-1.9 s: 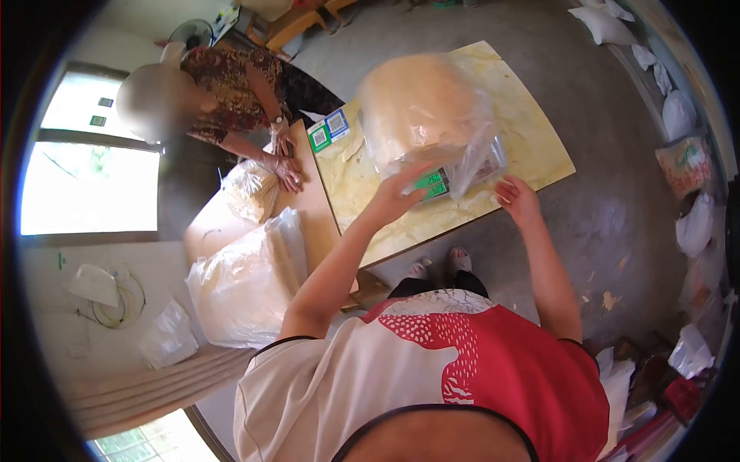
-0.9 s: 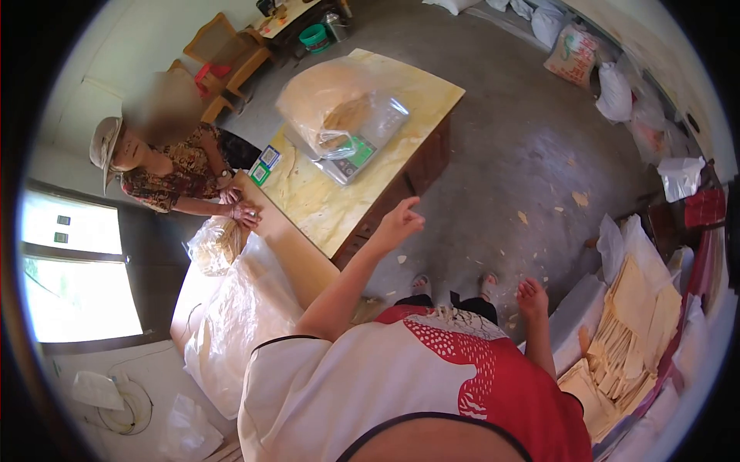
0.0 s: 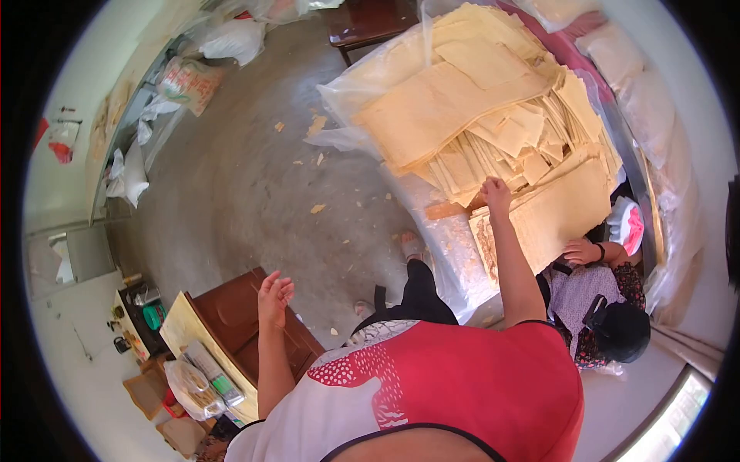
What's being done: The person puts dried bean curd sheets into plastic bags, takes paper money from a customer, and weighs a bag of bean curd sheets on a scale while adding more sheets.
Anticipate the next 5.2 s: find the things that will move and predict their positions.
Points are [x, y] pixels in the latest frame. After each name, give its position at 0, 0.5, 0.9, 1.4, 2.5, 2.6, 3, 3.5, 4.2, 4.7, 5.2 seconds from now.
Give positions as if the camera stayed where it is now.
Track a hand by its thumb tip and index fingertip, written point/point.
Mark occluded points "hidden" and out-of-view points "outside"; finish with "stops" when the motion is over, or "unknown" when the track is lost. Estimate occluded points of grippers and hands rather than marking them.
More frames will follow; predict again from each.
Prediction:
folded bean curd sheet: [515, 127] [518, 128] [495, 161] [333, 224] [181, 401] [180, 403] [179, 406] [179, 406] [179, 406] [181, 393] [165, 362]
left hand: [277, 280]/[277, 272] [275, 274]/[276, 269] [317, 245]/[318, 240] [311, 235]/[315, 223] [204, 415]/[191, 413] [207, 417]/[195, 414] [209, 422]/[200, 424] [192, 423]/[185, 426] [199, 413]/[192, 414] [188, 388]/[188, 392] [167, 365]/[159, 365]
right hand: [486, 180]/[486, 181] [514, 139]/[524, 142] [511, 182]/[513, 178] [383, 237]/[380, 224] [179, 396]/[176, 391] [176, 398]/[174, 394] [184, 368]/[183, 364] [221, 360]/[223, 359] [232, 368]/[234, 365] [282, 307]/[286, 304] [296, 294]/[300, 291]

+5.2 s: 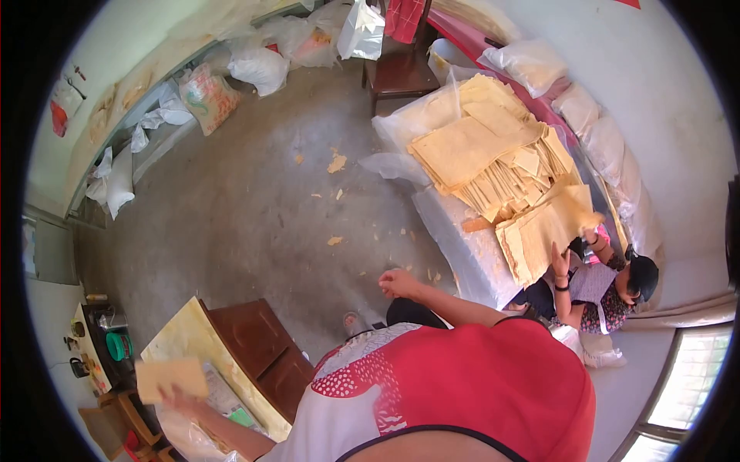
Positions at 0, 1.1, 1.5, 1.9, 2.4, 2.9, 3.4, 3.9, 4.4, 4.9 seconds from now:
folded bean curd sheet: [171, 379] [488, 123] [467, 126] [462, 130] [458, 123] [461, 121] [458, 131] [476, 132] [526, 170] [395, 400]
small flat bean curd sheet: [497, 120] [497, 120] [497, 120] [494, 114] [471, 122] [465, 121] hidden hidden hidden hidden
left hand: [173, 385]/[159, 384] [486, 135]/[479, 140] [461, 129]/[455, 133] [452, 133]/[453, 137] [450, 130]/[453, 136] [447, 116]/[456, 122] [447, 130]/[447, 133] [467, 129]/[466, 133] [519, 169]/[526, 173] [419, 402]/[423, 412]
right hand: [381, 282]/[381, 282] [479, 143]/[485, 134] [480, 132]/[486, 124] [493, 128]/[492, 125] [460, 133]/[459, 131] [469, 126]/[457, 136] [468, 138]/[460, 142] [478, 149]/[486, 148] [509, 183]/[512, 186] [380, 374]/[389, 379]

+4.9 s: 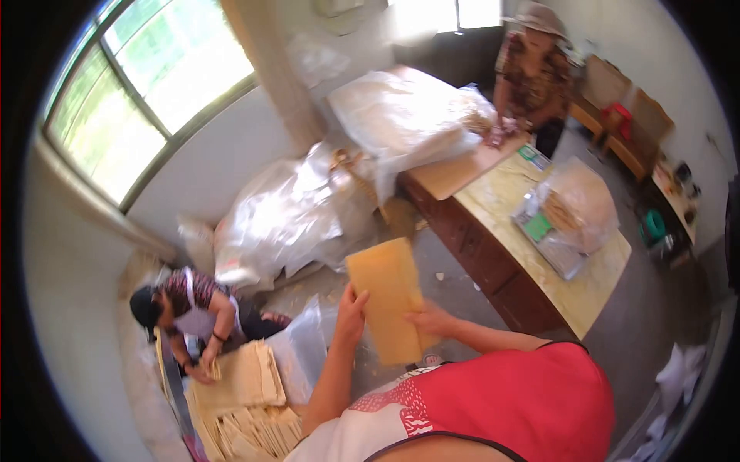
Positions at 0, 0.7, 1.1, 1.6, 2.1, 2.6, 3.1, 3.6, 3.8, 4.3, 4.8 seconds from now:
clear plastic bag of folded bean curd sheets: [575, 208] [580, 194] [579, 177] [575, 180] [578, 191] [575, 202] stops
folded bean curd sheet: [391, 300] [538, 254] [540, 209] [574, 208] [577, 201] hidden hidden hidden hidden hidden hidden
left hand: [370, 294]/[366, 279] [549, 176]/[545, 170] [549, 153]/[542, 158] [553, 173]/[547, 175] [553, 196]/[551, 196] [521, 211]/[520, 193] [511, 232]/[505, 225] [503, 248]/[496, 240] [522, 230]/[512, 212] [549, 237]/[545, 225] [549, 240]/[540, 207]
right hand: [403, 319]/[396, 310] [539, 269]/[542, 265] [549, 213]/[546, 209] [580, 210]/[586, 212] [595, 189]/[593, 188] [527, 262]/[526, 263] [520, 255]/[531, 247] [514, 271]/[512, 264] [537, 285]/[537, 281] [562, 250]/[568, 238] [562, 280]/[560, 281]

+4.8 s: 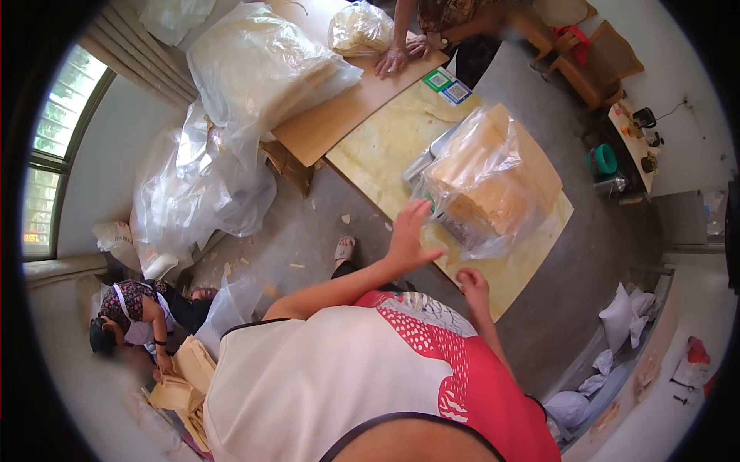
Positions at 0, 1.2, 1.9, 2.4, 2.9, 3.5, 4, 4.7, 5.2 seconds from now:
left hand: [439, 246]/[427, 202] [172, 48]/[152, 47] [172, 54]/[160, 51] unknown
right hand: [466, 274]/[466, 271] [449, 253]/[451, 250] [432, 266]/[436, 259] [429, 274]/[431, 266] [427, 287]/[431, 279] [425, 291]/[427, 283] [413, 283]/[414, 274] [415, 240]/[434, 216] [398, 253]/[402, 241]

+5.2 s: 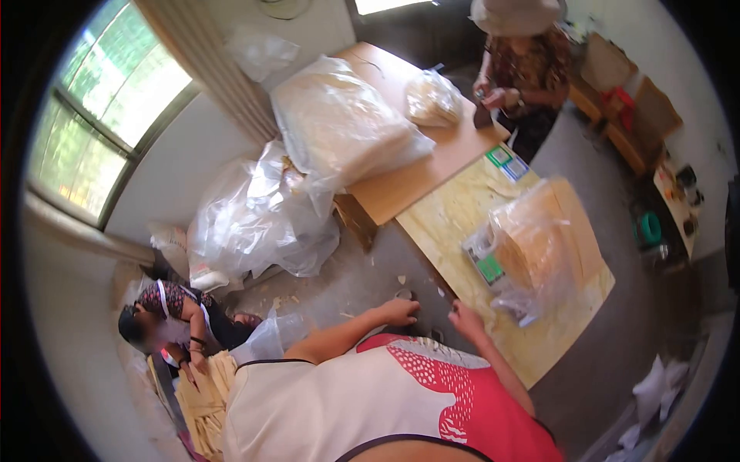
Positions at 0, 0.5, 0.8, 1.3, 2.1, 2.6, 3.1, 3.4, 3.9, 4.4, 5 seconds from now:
large plastic bag of flat bean curd sheets: [345, 125] [345, 125] [345, 125] [345, 125] [343, 124] [345, 122] [342, 121] [334, 105] [325, 89] [330, 91] [331, 90]
left hand: [413, 323]/[418, 311] [422, 334]/[428, 321] [421, 308]/[429, 289] [336, 151]/[318, 139] [319, 143]/[327, 156] [319, 142]/[330, 151] [320, 140]/[333, 143] [311, 117]/[325, 119] [304, 93]/[317, 95] [307, 101]/[316, 103] [319, 124]/[320, 121]
right hand: [451, 315]/[456, 304] [449, 349]/[453, 340] [450, 342]/[455, 332] [397, 294]/[402, 285] [381, 154]/[384, 150] [418, 131]/[425, 137] [409, 133]/[405, 135] [392, 111]/[388, 114] [377, 87]/[373, 91] [371, 132]/[377, 138] [354, 192]/[360, 194]

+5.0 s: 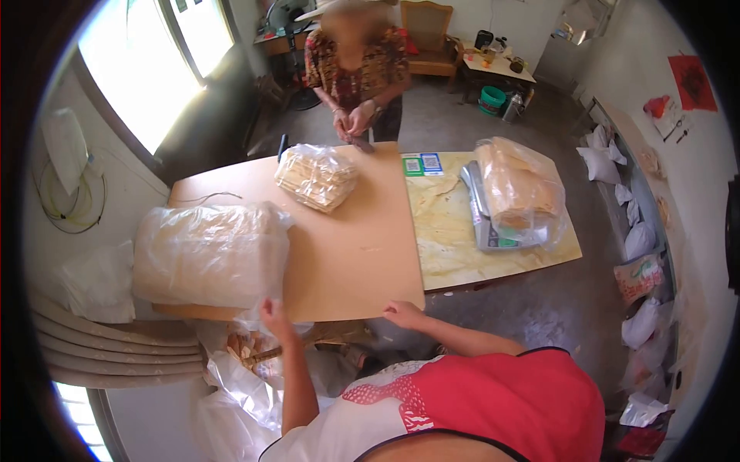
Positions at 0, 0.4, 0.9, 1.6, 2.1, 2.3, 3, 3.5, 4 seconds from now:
clear plastic bag of folded bean curd sheets: [520, 187] [520, 187] [519, 189] [515, 183] [512, 187] [513, 189] [450, 244] [418, 238] [398, 233]
left hand: [277, 302]/[269, 297] [504, 270]/[497, 250] [530, 242]/[523, 226] [540, 230]/[536, 227] [534, 220]/[531, 220] [544, 206]/[542, 206] [522, 161]/[521, 159] [416, 169]/[414, 166] [369, 180]/[368, 177]
right hand: [386, 313]/[386, 309] [523, 292]/[525, 288] [543, 243]/[545, 235] [552, 234]/[546, 224] [562, 193]/[553, 199] [557, 192]/[545, 202] [472, 221]/[454, 232] [463, 219]/[443, 224] [451, 234]/[438, 253]

